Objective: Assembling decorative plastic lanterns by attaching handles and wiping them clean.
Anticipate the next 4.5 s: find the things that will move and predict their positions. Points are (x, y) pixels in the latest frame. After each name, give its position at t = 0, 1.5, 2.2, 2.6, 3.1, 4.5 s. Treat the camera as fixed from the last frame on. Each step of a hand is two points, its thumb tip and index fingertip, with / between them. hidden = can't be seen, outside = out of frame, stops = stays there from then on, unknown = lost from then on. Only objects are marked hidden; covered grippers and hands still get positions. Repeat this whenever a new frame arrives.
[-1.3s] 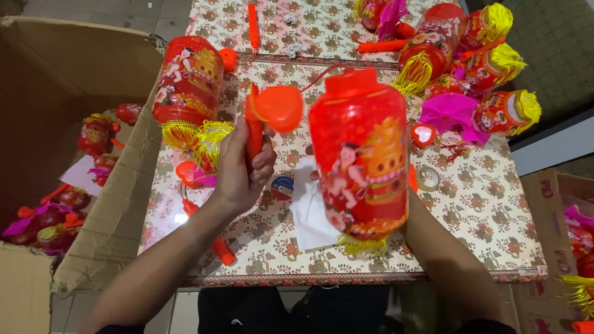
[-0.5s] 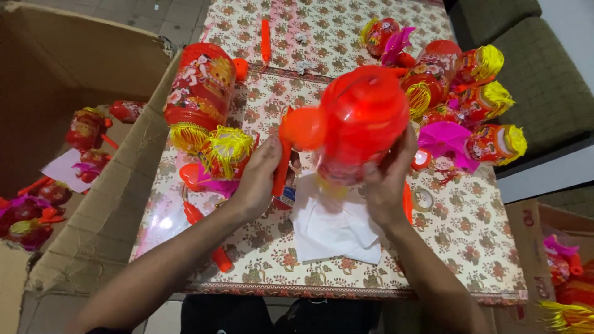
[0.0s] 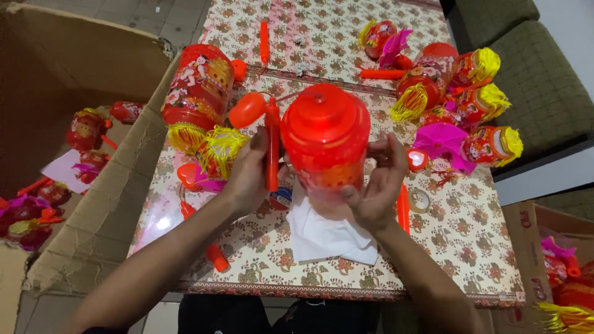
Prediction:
red cylindrical lantern with yellow tassel: (326, 144) (338, 130) (333, 149) (340, 137) (362, 124) (366, 146)
orange tube lantern handle: (272, 146) (278, 137) (285, 157) (293, 151) (284, 138) (307, 174)
left hand: (264, 138)/(286, 146) (275, 129)/(287, 144) (295, 143)/(300, 133) (290, 150)/(298, 136) (280, 148)/(283, 126) (305, 181)/(314, 170)
right hand: (341, 194)/(377, 137) (364, 179)/(376, 135) (383, 152)/(369, 141) (368, 159)/(376, 133) (346, 164)/(381, 119) (318, 187)/(321, 166)

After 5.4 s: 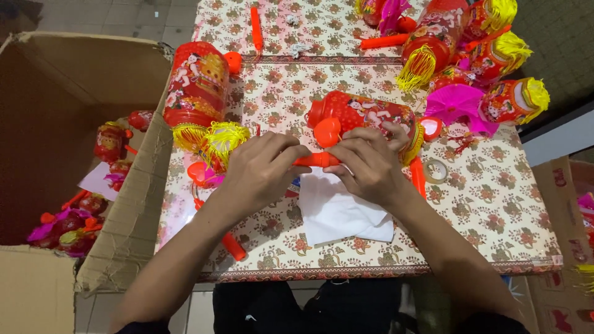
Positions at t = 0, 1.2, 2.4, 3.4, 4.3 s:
left hand: (307, 168)/(308, 152) (316, 185)/(305, 158) (310, 168)/(314, 161) (311, 170)/(314, 162) (297, 154)/(298, 132)
right hand: (324, 170)/(328, 148) (322, 172)/(325, 151) (322, 169)/(318, 156) (322, 171)/(314, 162) (317, 177)/(319, 172)

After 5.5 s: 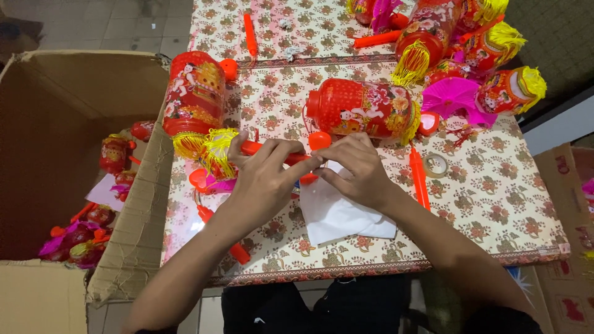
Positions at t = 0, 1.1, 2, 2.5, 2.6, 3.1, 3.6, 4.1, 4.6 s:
orange tube lantern handle: (277, 153) (285, 156) (304, 146) (309, 135) (306, 140) (315, 151) (306, 156) (311, 159) (282, 150)
small blue battery: hidden hidden hidden (354, 166) (377, 159) (453, 160) (441, 167) (438, 165) (435, 162)
left hand: (293, 166)/(316, 163) (297, 160)/(295, 148) (332, 172)/(331, 173) (340, 162)/(346, 159) (340, 156)/(343, 148) (316, 154)/(319, 138) (313, 156)/(315, 140) (314, 161)/(325, 151) (301, 159)/(306, 152)
right hand: (315, 169)/(315, 157) (427, 167)/(439, 167) (338, 177)/(332, 167) (363, 170)/(360, 160) (387, 163)/(386, 153) (458, 166)/(461, 156) (447, 170)/(444, 165) (408, 157)/(403, 152) (314, 163)/(309, 149)

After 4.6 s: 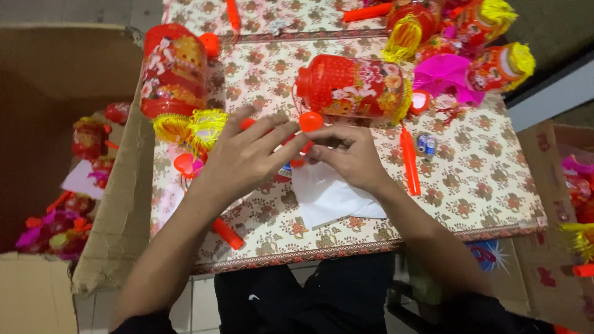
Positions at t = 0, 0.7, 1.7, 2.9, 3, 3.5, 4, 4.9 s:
orange tube lantern handle: (277, 135) (292, 121) (293, 118) (292, 136) (294, 136) (297, 140) (302, 152) (302, 143)
left hand: (297, 144)/(303, 136) (298, 127)/(307, 114) (289, 133)/(287, 112) (299, 142)/(296, 128) (301, 143)/(298, 127) (301, 146)/(301, 132) (299, 146)/(306, 151) (300, 144)/(284, 96)
right hand: (310, 148)/(304, 134) (310, 151)/(304, 138) (306, 166)/(303, 156) (319, 143)/(322, 129) (319, 143)/(320, 130) (319, 148)/(321, 132) (324, 149)/(319, 143) (334, 159)/(335, 140)

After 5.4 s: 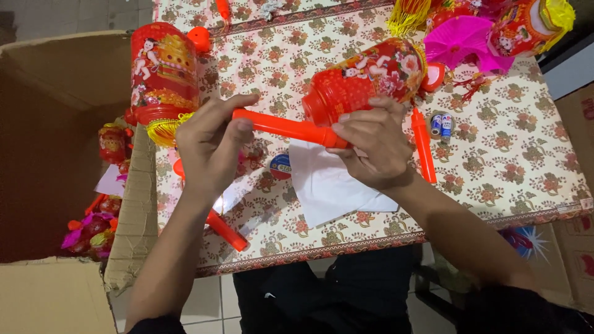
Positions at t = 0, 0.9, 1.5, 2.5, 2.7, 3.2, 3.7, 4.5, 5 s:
red cylindrical lantern with yellow tassel: (366, 81) (366, 81) (366, 81) (366, 81) (366, 81) (355, 88) (323, 113) (314, 105) (323, 100)
orange tube lantern handle: (286, 127) (296, 131) (296, 138) (301, 150) (303, 151) (273, 116) (236, 123) (254, 115) (276, 125)
left hand: (247, 117)/(255, 99) (258, 124)/(259, 111) (257, 128)/(275, 127) (308, 155)/(299, 137) (309, 157)/(300, 137) (269, 129)/(280, 110) (213, 108)/(260, 86) (257, 120)/(263, 82) (275, 116)/(278, 91)
right hand: (327, 145)/(334, 127) (335, 143)/(342, 118) (333, 149)/(338, 122) (326, 161)/(328, 132) (336, 159)/(330, 135) (344, 135)/(342, 69) (366, 113)/(350, 66) (335, 118)/(353, 56) (336, 120)/(364, 56)

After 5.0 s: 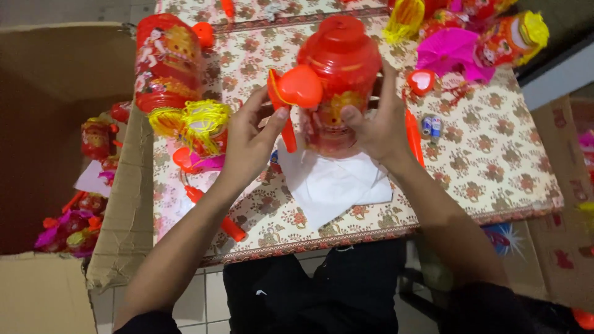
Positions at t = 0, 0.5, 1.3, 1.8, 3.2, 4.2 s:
red cylindrical lantern with yellow tassel: (337, 88) (329, 105) (343, 112) (317, 109) (342, 121) (359, 132)
orange tube lantern handle: (283, 116) (289, 131) (290, 139) (265, 114) (288, 121) (300, 138)
white wiping cloth: (334, 186) (334, 186) (334, 186) (334, 186) (386, 101) (412, 81)
left hand: (283, 107)/(286, 84) (284, 112)/(288, 98) (295, 128)/(291, 95) (308, 141)/(269, 78) (315, 148)/(317, 104) (335, 174)/(336, 131)
right hand: (344, 111)/(368, 56) (354, 107)/(358, 60) (388, 117)/(388, 64) (355, 122)/(368, 73) (374, 118)/(391, 84) (405, 109)/(410, 93)

